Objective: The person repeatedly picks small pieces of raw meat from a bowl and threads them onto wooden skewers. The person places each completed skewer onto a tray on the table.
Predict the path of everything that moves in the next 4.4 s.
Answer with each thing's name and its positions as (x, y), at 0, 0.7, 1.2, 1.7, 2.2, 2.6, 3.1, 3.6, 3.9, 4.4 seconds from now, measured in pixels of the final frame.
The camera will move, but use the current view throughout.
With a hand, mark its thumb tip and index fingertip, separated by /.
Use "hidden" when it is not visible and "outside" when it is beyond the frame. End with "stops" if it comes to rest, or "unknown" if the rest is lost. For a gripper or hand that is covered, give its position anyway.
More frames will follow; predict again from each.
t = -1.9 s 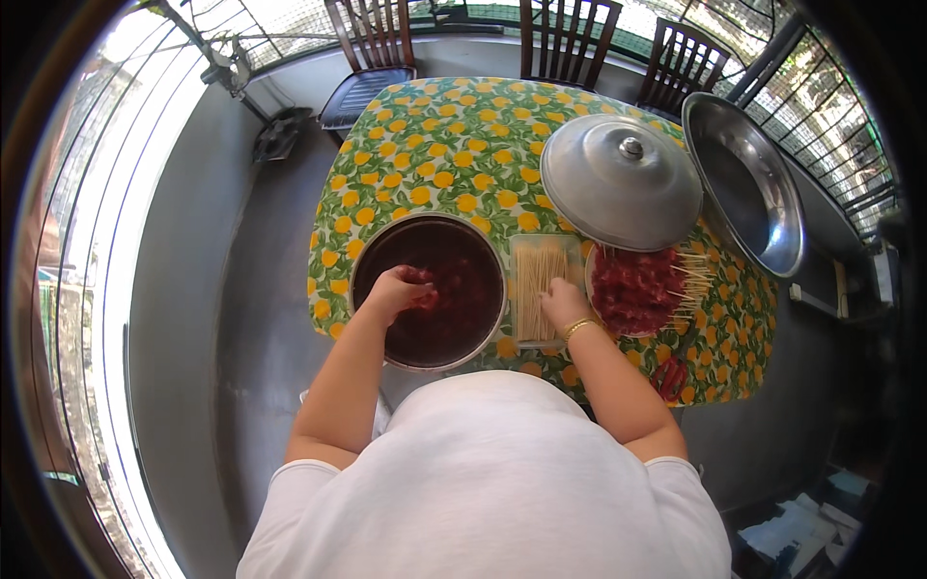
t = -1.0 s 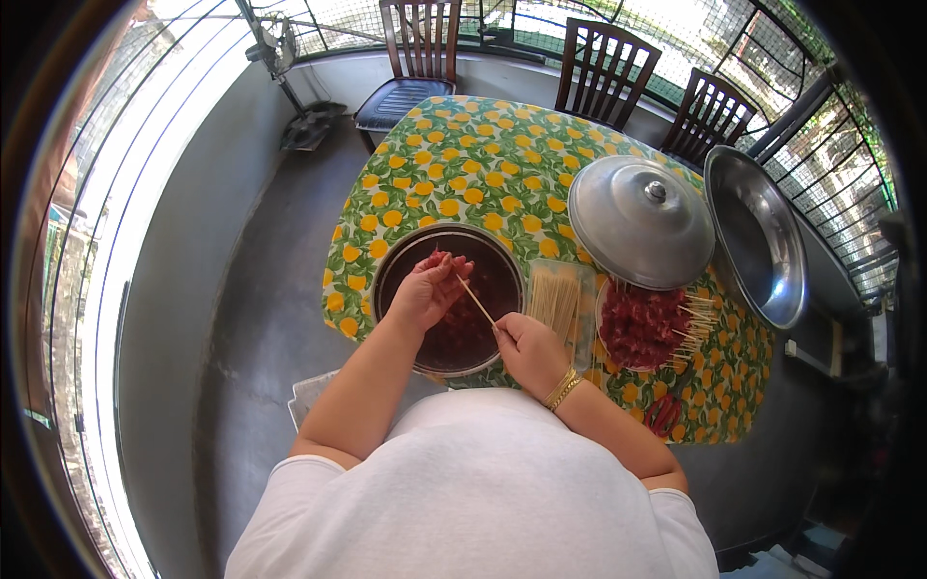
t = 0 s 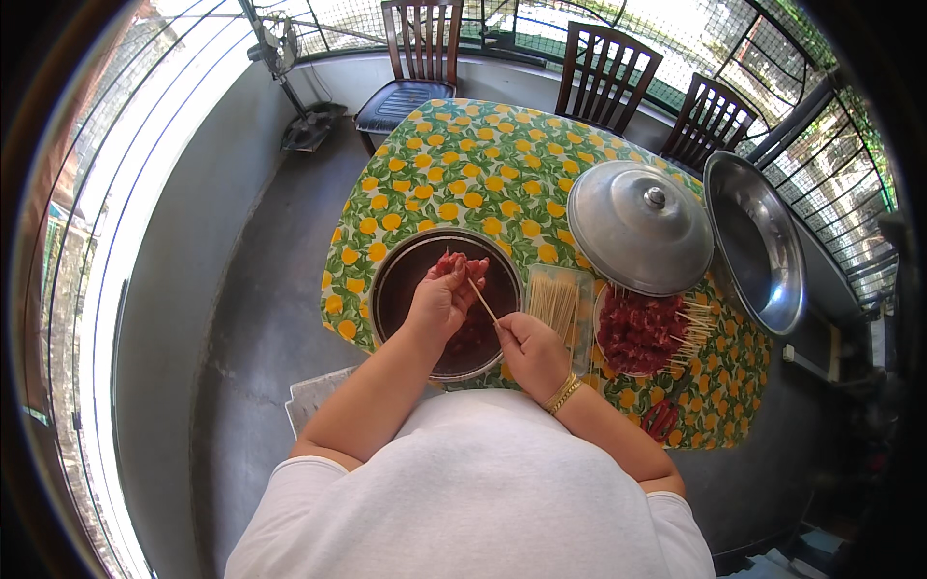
wooden skewer: (479, 297) (478, 293) (483, 290) (485, 297) (486, 275) (474, 280) (489, 277) (481, 289) (487, 295) (501, 284)
small raw meat strip: (453, 266) (463, 269) (469, 265) (470, 267) (480, 268) (470, 275) (483, 266) (476, 281) (481, 286) (495, 275)
left hand: (459, 261)/(460, 257) (455, 253)/(459, 260) (463, 251)/(469, 255) (466, 252)/(472, 258) (455, 255)/(474, 257) (435, 246)/(454, 243) (433, 244)/(446, 246) (430, 237)/(448, 243) (439, 274)/(445, 276) (466, 283)/(470, 279)
right hand: (502, 329)/(502, 328) (506, 327)/(507, 325) (502, 323)/(502, 320) (502, 340)/(500, 338) (506, 312)/(497, 313) (504, 315)/(499, 316) (512, 314)/(509, 315) (514, 320)/(511, 323) (518, 321)/(514, 325) (527, 309)/(522, 313)

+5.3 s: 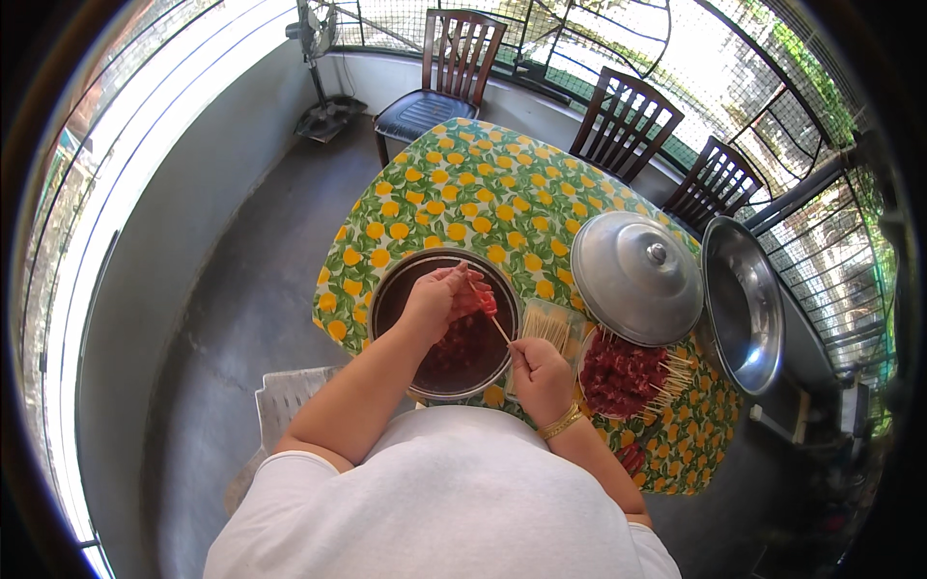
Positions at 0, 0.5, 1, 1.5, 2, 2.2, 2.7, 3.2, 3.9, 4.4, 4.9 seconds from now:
wooden skewer: (491, 314) (491, 315) (493, 306) (497, 313) (486, 322) (477, 331) (482, 329) (473, 330) (476, 320) stops
small raw meat strip: (485, 301) (488, 299) (499, 306) (497, 316) (488, 325) (478, 334) (483, 332) (474, 333) (481, 329) stops
red raw meat piece: hidden hidden hidden hidden (441, 307) (434, 296) (439, 287) (437, 278) (440, 272) (448, 272) (451, 280)
left hand: (463, 263)/(476, 277) (482, 271)/(491, 283) (485, 272)/(494, 287) (463, 334)/(469, 329) (449, 306)/(448, 299) (441, 302)/(439, 290) (445, 282)/(446, 280) (443, 279)/(442, 268) (449, 268)/(450, 270) (455, 266)/(452, 264) (444, 258)/(455, 262)
right hand: (515, 350)/(517, 347) (508, 352)/(509, 348) (500, 343)/(498, 343) (509, 352)/(508, 354) (499, 361)/(499, 362) (494, 368)/(495, 369) (498, 367)/(499, 369) (495, 367)/(495, 368) (502, 363)/(504, 365) stops

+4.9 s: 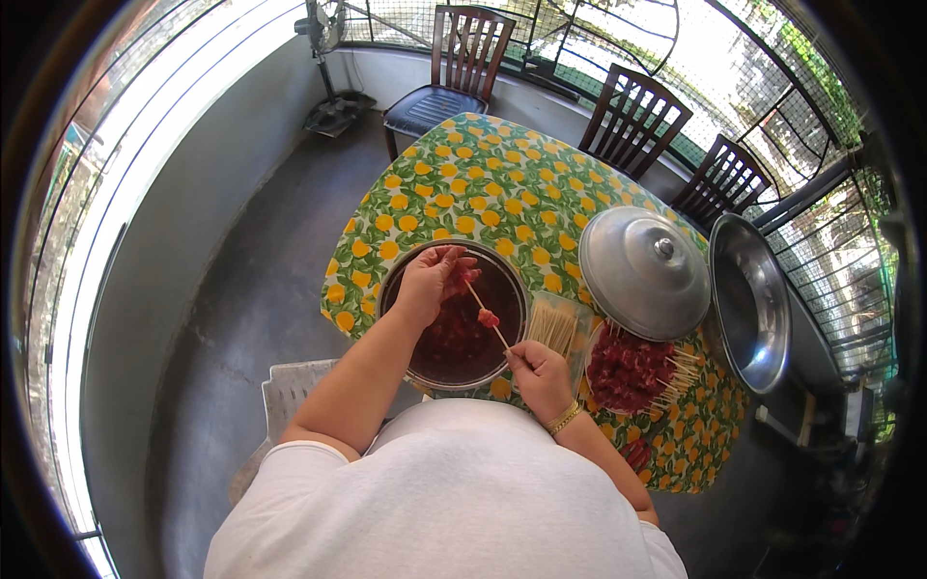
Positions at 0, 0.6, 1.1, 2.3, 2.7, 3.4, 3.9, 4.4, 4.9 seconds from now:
wooden skewer: (485, 313) (491, 317) (484, 311) (501, 301) (494, 309) (484, 317) (484, 319) (486, 314) (489, 310)
red raw meat piece: (459, 271) (469, 275) (474, 271) (499, 295) (492, 304) (483, 313) (480, 313) (483, 305) (486, 304)
red raw meat piece: hidden hidden hidden hidden (461, 287) (464, 278) (470, 289) (465, 278) (467, 268)
left hand: (453, 249)/(463, 253) (471, 260)/(485, 268) (452, 248)/(475, 254) (481, 331)/(477, 324) (458, 283)/(470, 285) (460, 264)/(468, 273) (461, 268)/(472, 281) (452, 260)/(474, 270) (456, 258)/(463, 259)

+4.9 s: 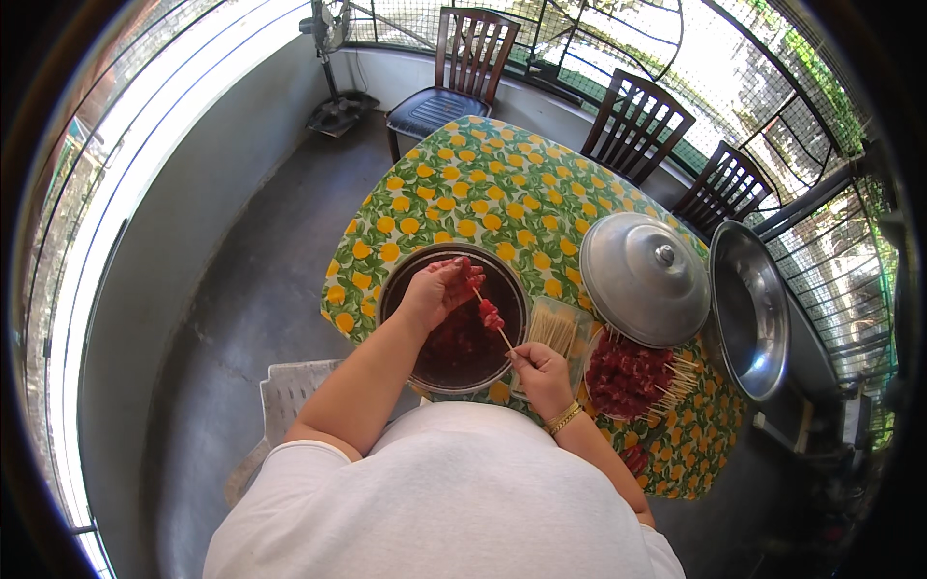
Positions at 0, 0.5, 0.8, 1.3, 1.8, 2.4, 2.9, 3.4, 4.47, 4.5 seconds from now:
small raw meat strip: (494, 321) (496, 320) (493, 322) (493, 320) (492, 314) (482, 301) (502, 318) (503, 325) (495, 344) (495, 343)
red raw meat piece: (487, 308) (489, 307) (487, 309) (487, 307) (487, 301) (480, 288) (498, 305) (497, 313) (488, 330) (488, 330)
red raw meat piece: (468, 272) (470, 269) (474, 277) (481, 279) (483, 274) (476, 272) (493, 290) (493, 299) (481, 317) (481, 317)
left hand: (457, 262)/(465, 262) (460, 258)/(466, 257) (462, 262)/(466, 262) (469, 260)/(477, 264) (471, 249)/(479, 254) (461, 246)/(473, 264) (466, 259)/(467, 275) (455, 350)/(462, 350) (459, 274)/(454, 271) (458, 271)/(454, 271)
right hand: (513, 355)/(509, 358) (514, 355)/(512, 357) (512, 357)/(511, 359) (508, 355)/(504, 356) (506, 354)/(500, 354) (493, 346)/(492, 346) (510, 340)/(505, 344) (514, 349)/(509, 353) (507, 366)/(506, 369) (507, 366)/(506, 368)

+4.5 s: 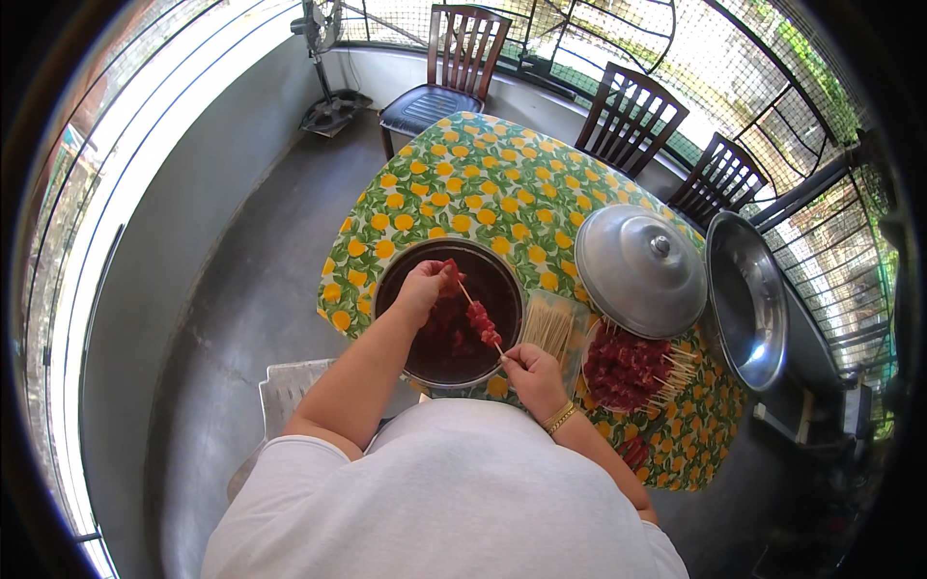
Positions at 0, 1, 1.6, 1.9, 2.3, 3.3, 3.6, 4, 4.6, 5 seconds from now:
wooden skewer: (479, 318) (482, 310) (477, 309) (481, 309) (481, 310) (482, 311) (491, 301) (494, 301) (491, 307) (486, 316)
small raw meat strip: (491, 337) (492, 330) (489, 333) (492, 329) (490, 329) (487, 328) (497, 319) (500, 321) (500, 326) (495, 335)
red raw meat piece: (484, 324) (486, 317) (483, 320) (485, 317) (484, 318) (483, 316) (493, 307) (496, 308) (494, 315) (489, 322)
red raw meat piece: (477, 311) (479, 303) (476, 305) (478, 304) (478, 306) (479, 304) (490, 295) (491, 295) (489, 302) (482, 309)
red raw meat piece: (449, 276) (458, 265) (461, 271) (463, 277) (467, 283) (474, 281) (482, 279) (484, 279) (482, 286) (475, 294)
left hand: (453, 266)/(449, 266) (453, 250)/(456, 253) (456, 256)/(461, 261) (454, 257)/(461, 256) (462, 263)/(465, 259) (460, 256)/(474, 267) (460, 254)/(474, 275) (468, 311)/(469, 307) (461, 279)/(460, 282) (460, 276)/(454, 279)

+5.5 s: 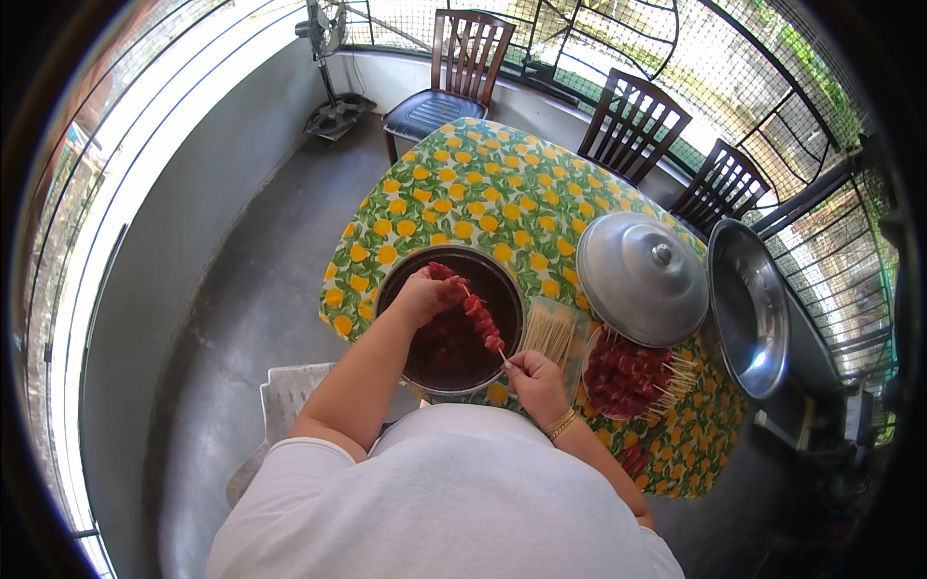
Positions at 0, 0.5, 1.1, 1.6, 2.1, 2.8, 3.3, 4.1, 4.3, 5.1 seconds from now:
long raw meat piece: (443, 275) (443, 266) (447, 264) (460, 264) (467, 272) (471, 284) (474, 286) (462, 272) (462, 272) (469, 276)
left hand: (456, 275)/(449, 272) (459, 274)/(451, 263) (463, 272)/(457, 261) (466, 263)/(471, 265) (467, 259)/(474, 266) (466, 274)/(475, 275) (467, 275)/(478, 276) (461, 277)/(466, 266) (457, 262)/(466, 262) (465, 255)/(472, 262)

